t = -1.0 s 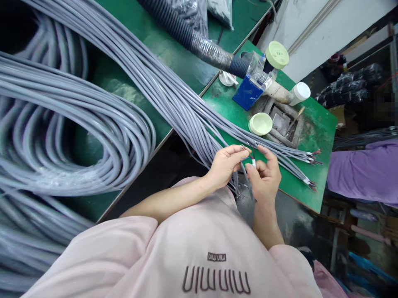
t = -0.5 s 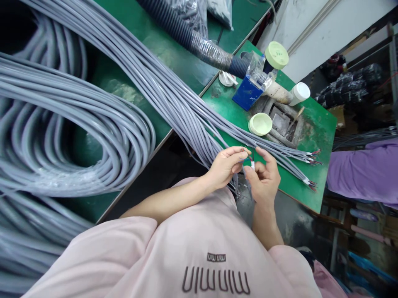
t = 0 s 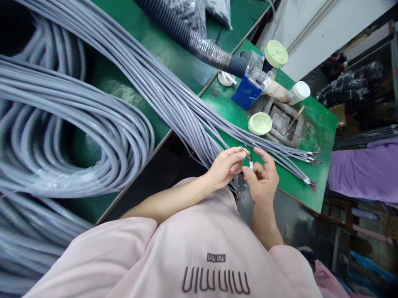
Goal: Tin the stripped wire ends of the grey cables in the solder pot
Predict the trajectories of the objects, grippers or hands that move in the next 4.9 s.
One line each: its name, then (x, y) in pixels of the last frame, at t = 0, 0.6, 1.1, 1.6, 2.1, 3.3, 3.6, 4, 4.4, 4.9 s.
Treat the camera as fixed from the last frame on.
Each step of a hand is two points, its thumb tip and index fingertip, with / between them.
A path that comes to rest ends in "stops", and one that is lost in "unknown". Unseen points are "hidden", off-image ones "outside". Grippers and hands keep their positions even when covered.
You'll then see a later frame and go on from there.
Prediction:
grey cable with stripped wire ends: (251, 166) (250, 165) (257, 166) (259, 166) (262, 167) (264, 180) (261, 180) (264, 176) (265, 174) (263, 170)
left hand: (247, 153)/(248, 155) (245, 151)/(244, 150) (250, 155)/(249, 154) (253, 158)/(252, 153) (257, 168)/(257, 154) (249, 161)/(254, 153) (259, 167)/(257, 163) (260, 162)/(259, 161) (262, 161)/(260, 164) (259, 157)/(256, 159)
right hand: (245, 168)/(254, 150) (249, 167)/(248, 163) (255, 162)/(251, 160) (250, 161)/(248, 162) (262, 154)/(262, 157) (261, 169)/(261, 169) (253, 168)/(254, 168) (259, 176)/(262, 165) (251, 173)/(263, 159) (257, 171)/(264, 162)

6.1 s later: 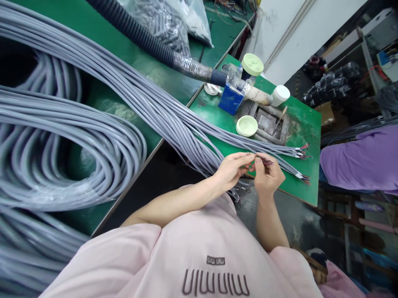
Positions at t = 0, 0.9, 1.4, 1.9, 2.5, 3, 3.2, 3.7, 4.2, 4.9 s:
grey cable with stripped wire ends: (259, 164) (260, 158) (260, 153) (264, 167) (258, 162) (258, 162) (264, 159) (272, 154) (272, 154) (273, 158)
left hand: (256, 156)/(253, 159) (252, 150)/(250, 153) (251, 152)/(250, 152) (247, 157)/(248, 153) (234, 150)/(236, 147) stops
right hand: (256, 161)/(256, 155) (255, 153)/(253, 154) (255, 148)/(253, 149) (260, 129)/(260, 135) (250, 122)/(254, 128) (249, 122)/(252, 129) (264, 117)/(268, 125) (273, 121)/(276, 127) (272, 122)/(273, 127) (278, 120)/(280, 129)

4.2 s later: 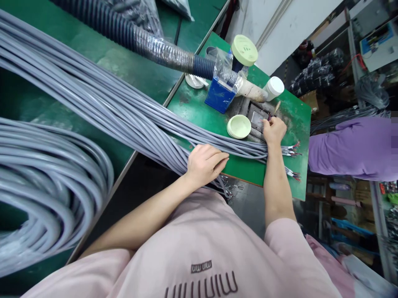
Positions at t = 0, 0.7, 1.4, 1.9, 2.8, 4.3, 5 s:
grey cable with stripped wire ends: (265, 154) (267, 161) (266, 158) (260, 161) (256, 164) (259, 164) (278, 146)
left hand: (226, 160)/(227, 157) (226, 160)/(228, 157) (246, 163)/(245, 154) (248, 163)/(244, 164) (240, 159)/(238, 159) (223, 160)/(228, 156) (222, 159)/(226, 156)
right hand: (265, 120)/(266, 125) (273, 120)/(275, 129) (256, 152)/(252, 156) (251, 158)/(247, 160) (246, 160)/(242, 162) (241, 125)/(246, 128) (266, 118)/(272, 121)

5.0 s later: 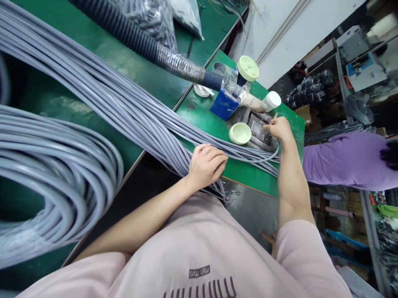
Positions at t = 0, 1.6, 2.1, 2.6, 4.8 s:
grey cable with stripped wire ends: (275, 153) (275, 238) hidden hidden hidden
bundle of grey cables: (142, 124) (142, 124) (142, 124) (142, 124) (178, 167)
right hand: (264, 127)/(270, 130) (310, 236)/(300, 236) (247, 211)/(245, 210) (225, 207)/(221, 203) unknown

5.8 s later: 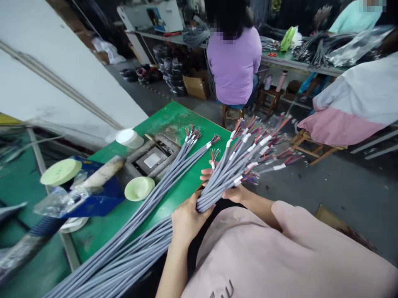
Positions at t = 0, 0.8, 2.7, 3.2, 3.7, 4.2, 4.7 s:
bundle of grey cables: (146, 251) (162, 231) outside stops
grey cable with stripped wire ends: hidden hidden hidden hidden (177, 193) (178, 213) (177, 214)
left hand: (209, 205)/(202, 192) (209, 203)/(202, 193) (205, 208)/(202, 197) (158, 197)/(155, 196) (166, 225)/(168, 216) (171, 222)/(178, 220) (155, 219)/(162, 218)

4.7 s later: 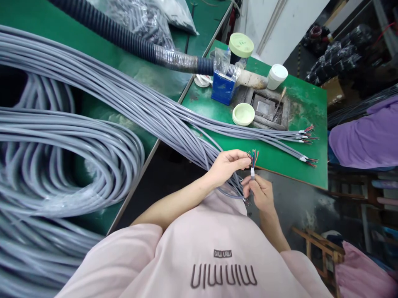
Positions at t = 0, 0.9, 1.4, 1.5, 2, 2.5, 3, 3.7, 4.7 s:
grey cable with stripped wire ends: (252, 173) (250, 174) (250, 174) (252, 173) (259, 166) (258, 166) (264, 167) (260, 150) (264, 143)
left hand: (251, 160)/(248, 162) (253, 165)/(247, 165) (251, 168)/(247, 168) (250, 169)/(246, 170) (250, 164)/(247, 165) (241, 154)/(238, 161) (239, 151)/(238, 160) (227, 145)/(229, 143) (227, 146)/(228, 146)
right hand: (250, 181)/(242, 186) (248, 181)/(241, 187) (245, 176)/(250, 159) (242, 174)/(248, 159) (252, 164)/(249, 167) (252, 163)/(251, 167) (260, 156)/(258, 160) (245, 110)/(248, 116) (274, 107)/(274, 113)

